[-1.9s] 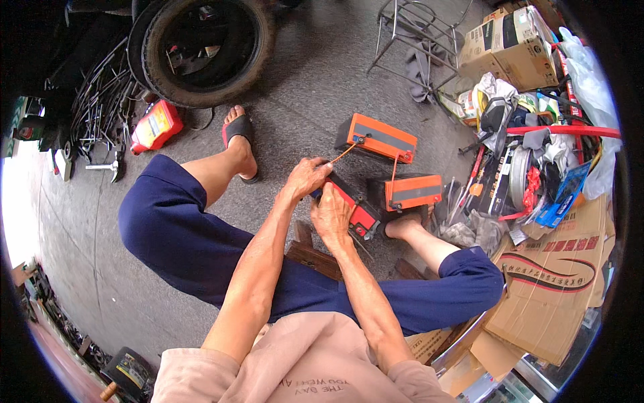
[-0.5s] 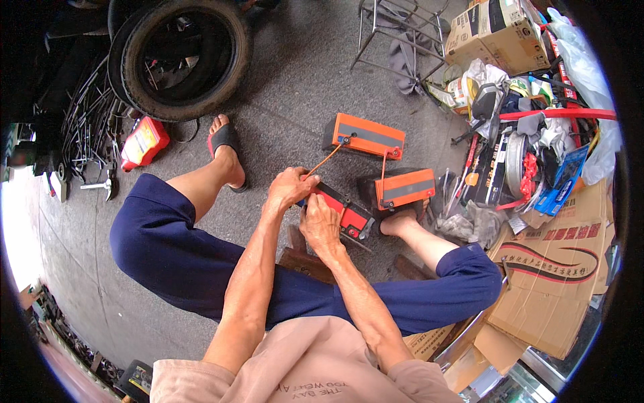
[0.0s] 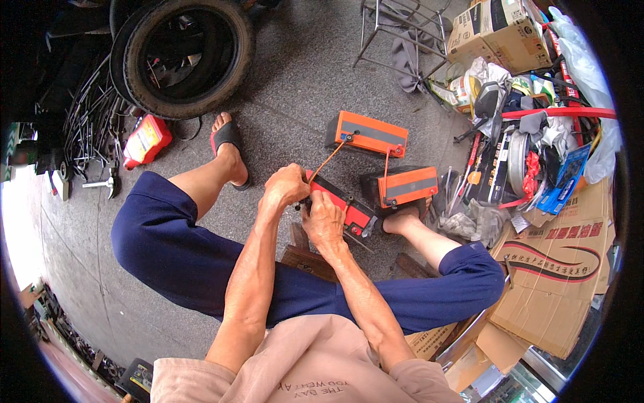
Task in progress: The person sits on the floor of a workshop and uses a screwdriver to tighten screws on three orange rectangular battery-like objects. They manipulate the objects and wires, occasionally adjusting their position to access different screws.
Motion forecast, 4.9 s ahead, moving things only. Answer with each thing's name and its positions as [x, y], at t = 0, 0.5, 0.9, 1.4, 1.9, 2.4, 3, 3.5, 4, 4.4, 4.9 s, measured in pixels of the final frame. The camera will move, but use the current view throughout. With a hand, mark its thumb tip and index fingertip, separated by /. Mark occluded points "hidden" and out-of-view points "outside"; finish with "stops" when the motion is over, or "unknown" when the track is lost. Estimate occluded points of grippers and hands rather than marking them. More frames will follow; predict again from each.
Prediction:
left hand: [304, 187]/[301, 184] [304, 189]/[300, 185] [304, 188]/[301, 185] [314, 192]/[312, 193] [318, 196]/[320, 196] [320, 196]/[320, 197] [324, 194]/[325, 196] [323, 195]/[325, 198] [322, 193]/[324, 196] [327, 183]/[329, 187] [310, 195]/[308, 187]
right hand: [308, 207]/[314, 201] [308, 208]/[315, 199] [307, 208]/[313, 199] [321, 197]/[325, 195] [315, 207]/[319, 206] [317, 208]/[319, 205] [338, 203]/[338, 200] [325, 208]/[327, 206] [323, 207]/[328, 202] [330, 199]/[330, 195] [312, 202]/[315, 197]

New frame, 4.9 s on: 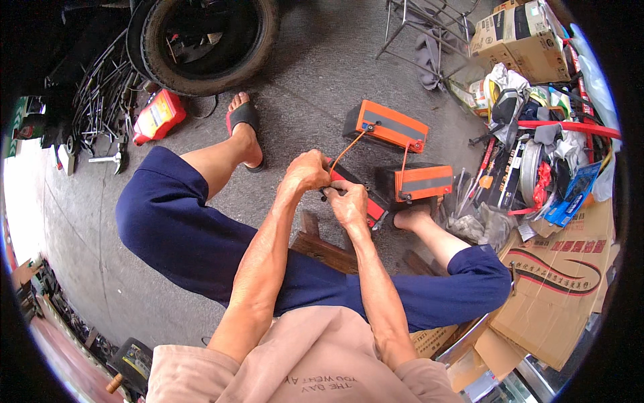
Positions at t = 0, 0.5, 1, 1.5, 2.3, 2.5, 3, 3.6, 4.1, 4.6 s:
red-handled screwdriver: hidden hidden hidden hidden [369, 230] [368, 227] [368, 229] [399, 218] [379, 206] [376, 205]
left hand: [325, 182]/[324, 174] [323, 181]/[319, 174] [323, 181]/[322, 173] [322, 177]/[321, 168] [323, 180]/[319, 173] [322, 177]/[319, 172] [325, 176]/[317, 172] [324, 179]/[320, 172] [319, 190]/[318, 181] [316, 192]/[319, 183]
right hand: [327, 189]/[330, 185] [325, 191]/[331, 187] [327, 191]/[331, 188] [325, 188]/[331, 187] [329, 193]/[332, 192] [328, 193]/[330, 191] [325, 190]/[330, 190] [464, 192]/[445, 195] [432, 192]/[413, 193] [428, 192]/[409, 192]

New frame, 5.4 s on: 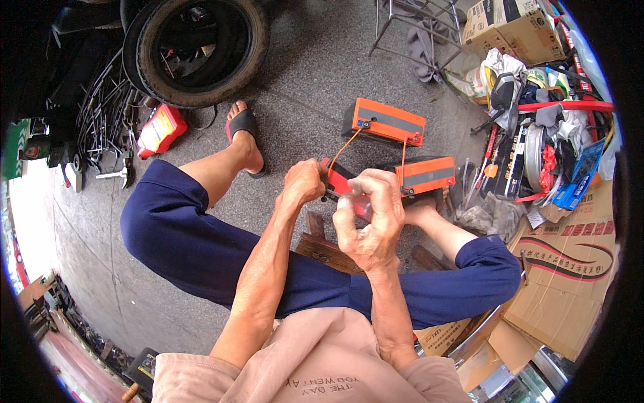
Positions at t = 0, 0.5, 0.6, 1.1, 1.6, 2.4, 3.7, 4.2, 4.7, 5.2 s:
red-handled screwdriver: [352, 203] [349, 203] [350, 203] [339, 199] [347, 195] [351, 203] stops
left hand: [318, 185]/[327, 179] [293, 150]/[287, 145] [279, 143]/[275, 120] [325, 142]/[326, 135] [286, 119]/[283, 103] [285, 116]/[282, 101] [274, 114]/[270, 101] [282, 107]/[277, 93] [280, 108]/[276, 91] [276, 111]/[272, 97]
right hand: [348, 198]/[357, 182] [341, 201]/[368, 199] [347, 209]/[367, 200] [345, 209]/[349, 191] [345, 206]/[358, 186] [354, 223]/[363, 203] [354, 219]/[365, 202] [363, 210]/[368, 195] [347, 215]/[359, 195] [351, 219]/[359, 195]

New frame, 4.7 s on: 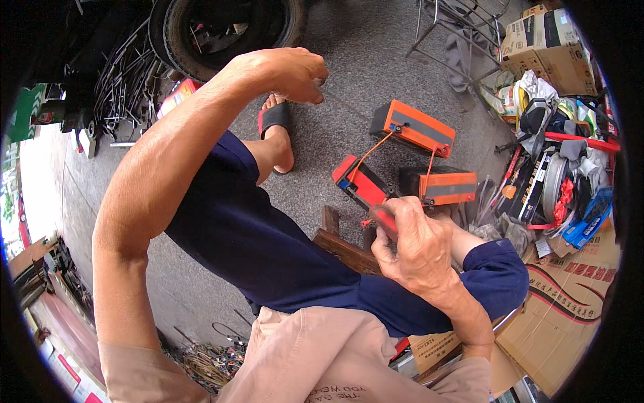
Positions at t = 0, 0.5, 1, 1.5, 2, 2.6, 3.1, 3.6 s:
red-handled screwdriver: [378, 213] [376, 215] [362, 209] [361, 208] [364, 209] [363, 211] [366, 214] [369, 210]
left hand: [315, 102]/[312, 82] [311, 103]/[306, 87] [312, 102]/[309, 84] [308, 101]/[304, 84] [303, 106]/[300, 90] [297, 102]/[293, 86] [296, 106]/[297, 92] [295, 106]/[295, 92]
right hand: [372, 224]/[388, 206] [375, 227]/[387, 205] [370, 233]/[368, 214] [364, 231]/[364, 204] [367, 230]/[374, 210] [356, 238]/[357, 225] [353, 242]/[349, 218] [356, 236]/[350, 213]

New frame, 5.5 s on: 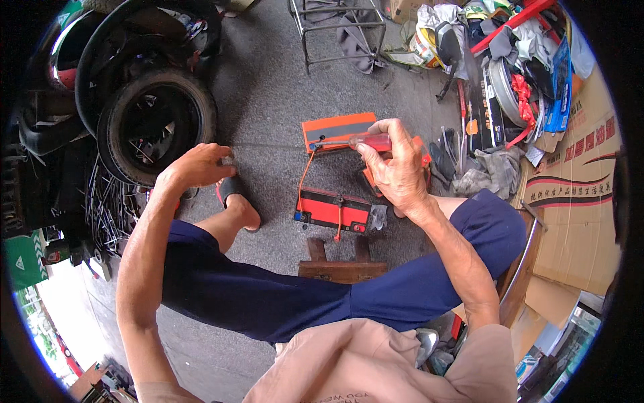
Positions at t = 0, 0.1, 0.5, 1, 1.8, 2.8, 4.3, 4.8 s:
red-handled screwdriver: [360, 144] [359, 142] [360, 141] [339, 136] [322, 122] [331, 116] [382, 77] [395, 115]
right hand: [361, 143]/[376, 132] [359, 143]/[374, 131] [361, 143]/[373, 130] [344, 148]/[343, 129] [329, 127]/[326, 106] [328, 119]/[343, 100] [371, 82]/[385, 66] [396, 116]/[404, 104]

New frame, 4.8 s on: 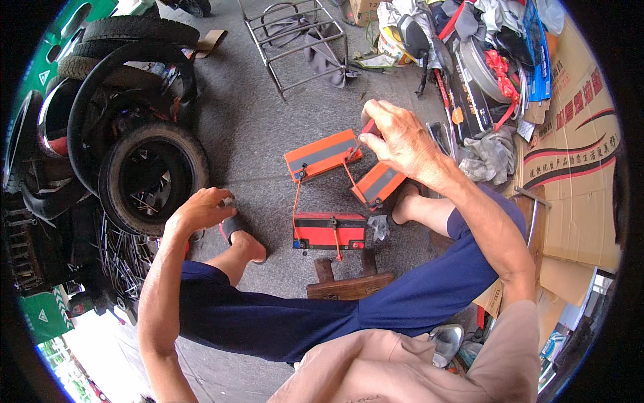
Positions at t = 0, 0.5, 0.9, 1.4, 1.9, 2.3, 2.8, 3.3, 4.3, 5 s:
red-handled screwdriver: [364, 134] [370, 130] [370, 131] [372, 131] [374, 141] [369, 138] [371, 138] [430, 182] [418, 198] [401, 206]
right hand: [366, 135]/[371, 121] [375, 129]/[381, 116] [374, 131]/[381, 119] [376, 132]/[385, 118] [383, 144]/[383, 129] [377, 143]/[378, 124] [371, 144]/[380, 125] [431, 181]/[446, 170] [427, 197]/[440, 188] [407, 214]/[412, 203]

